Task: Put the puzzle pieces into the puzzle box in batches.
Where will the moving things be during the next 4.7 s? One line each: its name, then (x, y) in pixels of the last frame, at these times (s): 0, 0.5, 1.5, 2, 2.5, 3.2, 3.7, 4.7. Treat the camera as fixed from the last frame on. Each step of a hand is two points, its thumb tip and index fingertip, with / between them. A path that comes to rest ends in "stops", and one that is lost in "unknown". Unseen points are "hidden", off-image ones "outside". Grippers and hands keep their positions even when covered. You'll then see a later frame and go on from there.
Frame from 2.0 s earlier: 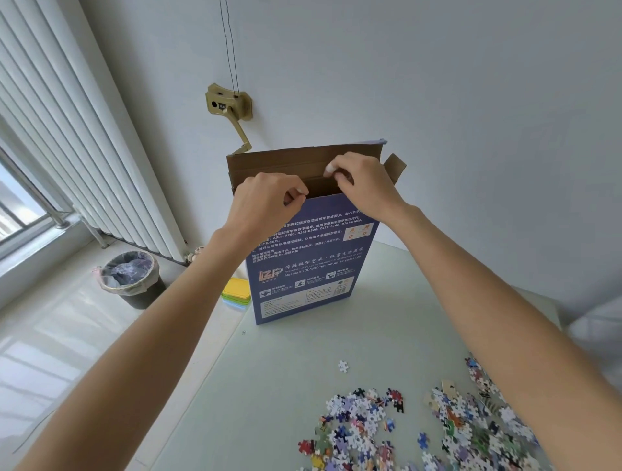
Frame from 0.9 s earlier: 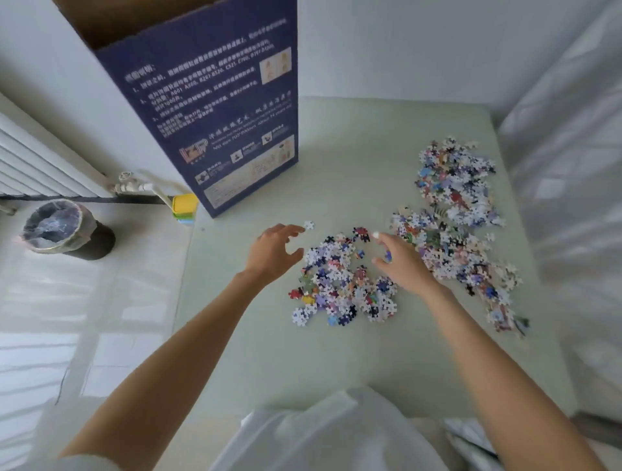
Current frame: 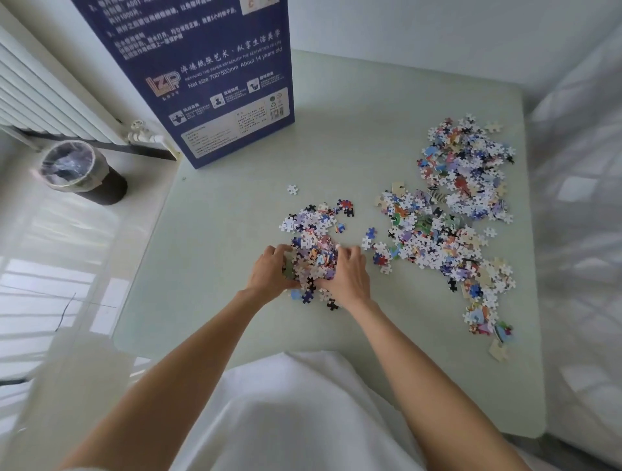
handful of puzzle pieces: hidden (299, 265) (300, 260) (276, 245) outside outside hidden hidden
handful of puzzle pieces: hidden (326, 263) (329, 255) (345, 244) (334, 34) outside outside hidden
left hand: (303, 285)/(291, 249) (305, 288)/(300, 245) (306, 271)/(301, 251) (288, 250)/(286, 231) outside outside outside (284, 185)/(287, 164)
right hand: (314, 278)/(338, 246) (311, 269)/(334, 246) (319, 258)/(330, 243) (336, 246)/(346, 230) (315, 33)/(323, 30) outside outside (349, 203)/(347, 188)

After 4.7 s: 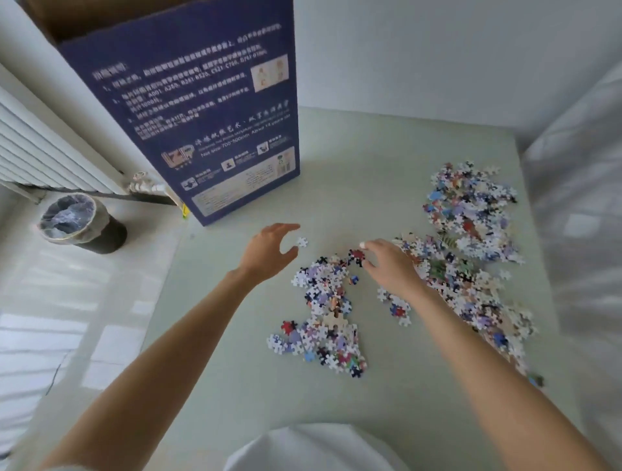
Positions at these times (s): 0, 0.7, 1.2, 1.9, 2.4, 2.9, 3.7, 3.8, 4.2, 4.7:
handful of puzzle pieces: hidden hidden (307, 327) (298, 306) (285, 302) (229, 140) (142, 17) (140, 21) hidden hidden
handful of puzzle pieces: hidden hidden (331, 325) (342, 307) (354, 294) (352, 164) outside outside outside hidden
small pile of puzzle pieces: (324, 316) (328, 337) (319, 338) (313, 332) stops
left hand: (298, 243)/(299, 222) (319, 365)/(322, 295) (313, 344)/(309, 309) (298, 307)/(303, 298) (288, 305)/(293, 294) (244, 143)/(249, 125) (166, 15)/(165, 7) (161, 18)/(163, 8) (153, 19)/(158, 7) (198, 66)/(200, 48)
right hand: (364, 257)/(360, 241) (339, 372)/(332, 301) (323, 343)/(329, 307) (332, 313)/(335, 301) (347, 298)/(351, 293) (342, 171)/(344, 159) outside outside outside (251, 65)/(246, 50)

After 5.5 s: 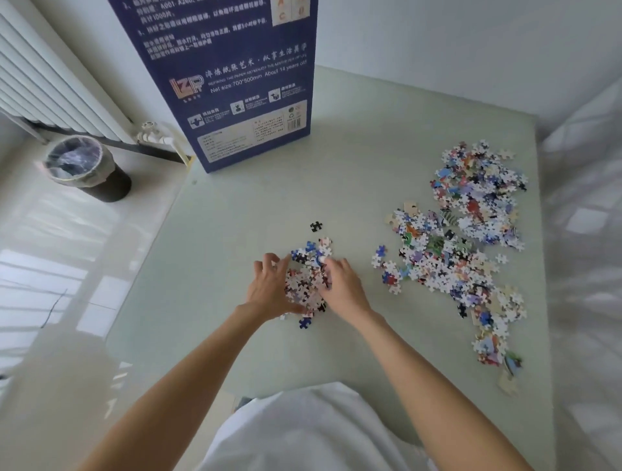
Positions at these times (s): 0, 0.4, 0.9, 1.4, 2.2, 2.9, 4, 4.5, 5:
handful of puzzle pieces: hidden hidden hidden (290, 294) (293, 291) (295, 295) outside outside outside
handful of puzzle pieces: hidden hidden hidden (307, 289) (316, 286) (336, 286) outside outside outside
small pile of puzzle pieces: (307, 280) (300, 286) (300, 289) (299, 293) (306, 292) stops
left hand: (308, 311)/(291, 252) (290, 318)/(270, 263) (308, 325)/(294, 273) (304, 305)/(295, 277) (295, 294)/(296, 279) (301, 301)/(295, 284) outside outside outside
right hand: (321, 283)/(320, 258) (325, 261)/(304, 233) (301, 310)/(310, 252) (302, 305)/(308, 271) (308, 291)/(311, 276) (331, 289)/(342, 273) outside outside outside

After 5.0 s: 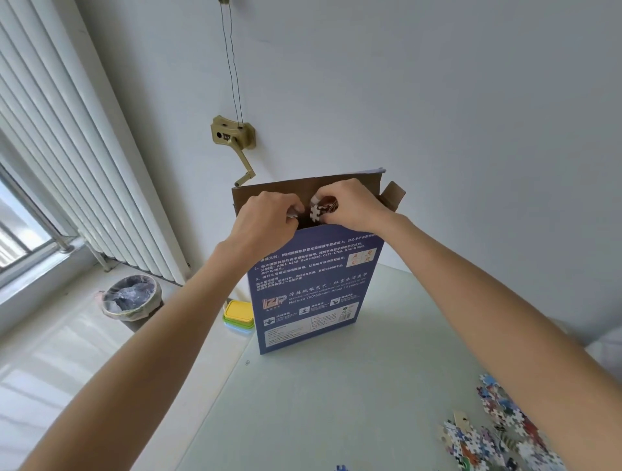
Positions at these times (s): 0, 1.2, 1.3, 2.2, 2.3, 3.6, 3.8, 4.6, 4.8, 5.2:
large pile of puzzle pieces: (478, 447) (478, 447) (478, 447) outside outside outside outside stops
round pile of puzzle pieces: (510, 413) (510, 413) (510, 413) (510, 413) (510, 413) (510, 413) (510, 413) (518, 400) (519, 404) (469, 458)
left hand: (287, 213)/(302, 208) (325, 233)/(327, 223) (342, 264)/(347, 258) outside outside (446, 460)/(428, 446) (463, 425)/(457, 413) (528, 351)/(521, 337) (530, 363)/(528, 353) (487, 429)/(484, 418)
right hand: (321, 218)/(311, 204) (349, 238)/(346, 224) (371, 271)/(368, 260) outside outside outside outside/(497, 470) (553, 362)/(548, 349) (543, 364)/(535, 350) (495, 431)/(486, 411)

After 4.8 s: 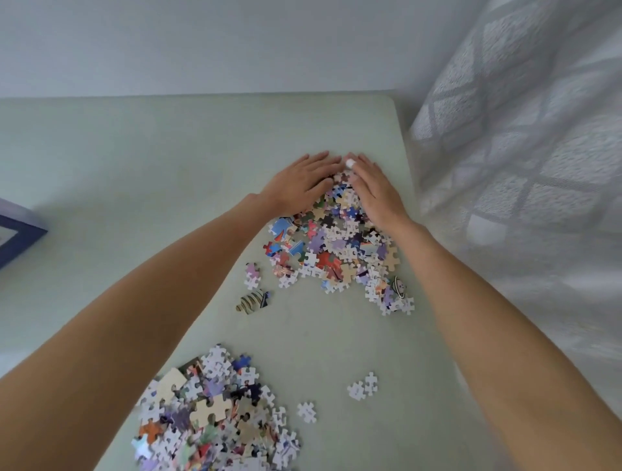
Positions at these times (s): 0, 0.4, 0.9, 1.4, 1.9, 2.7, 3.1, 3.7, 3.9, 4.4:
handful of puzzle pieces: hidden hidden hidden hidden (164, 458) (105, 469) outside hidden hidden hidden
handful of puzzle pieces: hidden hidden hidden hidden (221, 436) (198, 448) outside hidden hidden hidden
large pile of puzzle pieces: (214, 413) (214, 413) (239, 426) outside outside outside stops
round pile of puzzle pieces: (335, 236) (257, 350) (250, 380) hidden hidden hidden hidden hidden hidden hidden
left hand: (334, 179)/(341, 161) (259, 314)/(272, 290) (239, 370)/(247, 338) (197, 456)/(195, 405) outside/(161, 407) outside/(107, 452) outside unknown
right hand: (353, 173)/(347, 155) (277, 307)/(274, 278) (377, 294)/(376, 270) (225, 448)/(236, 398) (199, 469)/(219, 392) (188, 456)/(200, 427) outside unknown

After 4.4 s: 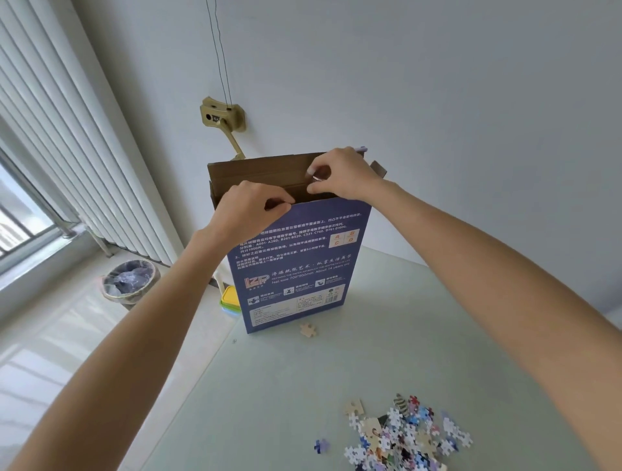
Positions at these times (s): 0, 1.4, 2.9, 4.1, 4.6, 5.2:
handful of puzzle pieces: hidden (385, 451) (367, 430) (301, 203) hidden hidden
handful of puzzle pieces: hidden (419, 458) (437, 457) (399, 250) (328, 171) hidden
large pile of puzzle pieces: (403, 442) outside outside stops
left hand: (288, 201)/(293, 199) outside/(387, 411) (378, 434)/(379, 428) (308, 206)/(306, 183) (288, 190)/(293, 182) (291, 211)/(294, 203)
right hand: (307, 186)/(307, 174) (398, 470)/(420, 428) (426, 454)/(438, 431) (399, 242)/(405, 236) (323, 164)/(336, 158) (316, 192)/(314, 179)

